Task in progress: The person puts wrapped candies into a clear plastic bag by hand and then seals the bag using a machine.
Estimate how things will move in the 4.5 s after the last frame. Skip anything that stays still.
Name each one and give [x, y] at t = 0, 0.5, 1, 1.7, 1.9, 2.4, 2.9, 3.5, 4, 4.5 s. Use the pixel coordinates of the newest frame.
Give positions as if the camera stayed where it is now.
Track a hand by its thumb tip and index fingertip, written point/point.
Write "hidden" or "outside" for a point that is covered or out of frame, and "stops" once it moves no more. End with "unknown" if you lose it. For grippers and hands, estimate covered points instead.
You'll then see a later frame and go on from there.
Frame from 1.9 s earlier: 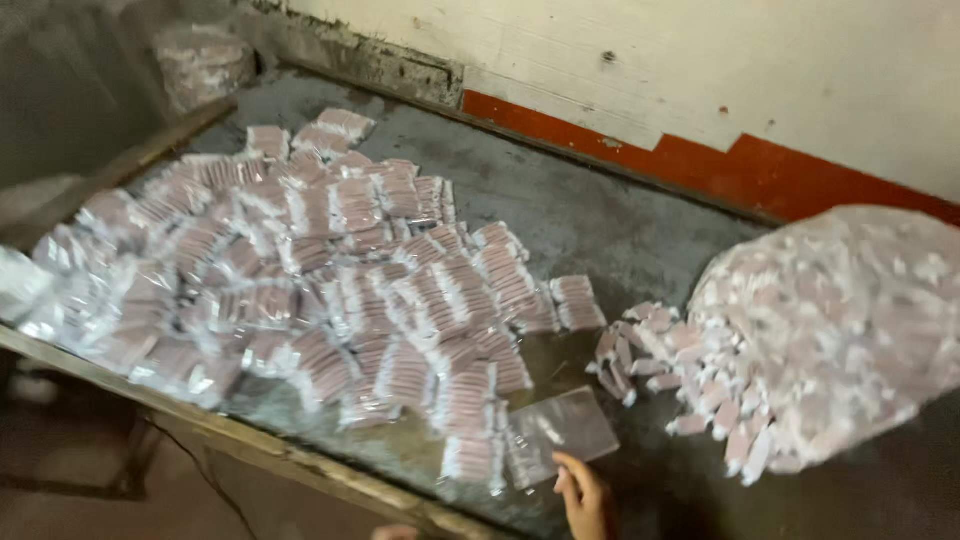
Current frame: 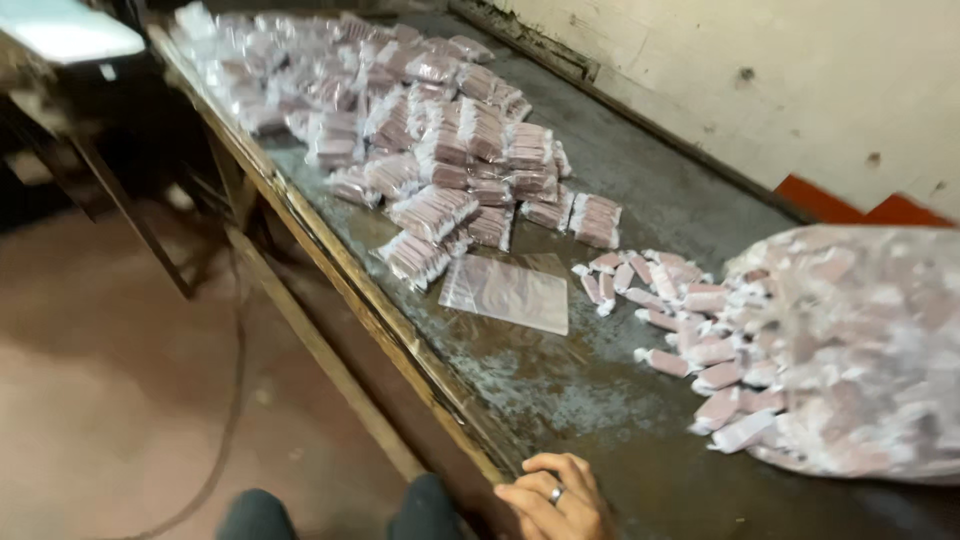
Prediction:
clear plastic bag: [506, 293] [506, 293] [506, 293] [502, 307] [530, 315] [544, 360] [473, 270] [453, 268] [460, 280] [467, 275]
small bunch of wrapped pink candies: [597, 288] [597, 288] [597, 288] [594, 310] [608, 356] [607, 356] [607, 357] [600, 355] [606, 366] [650, 376]
right hand: [529, 493]/[500, 491] [488, 498]/[484, 499] [510, 497]/[499, 489] [593, 324]/[591, 307] [623, 370]/[609, 348] [552, 353]/[556, 352] [616, 354]/[618, 346] [615, 367]/[613, 365] [619, 387]/[620, 369] [662, 397]/[659, 381]

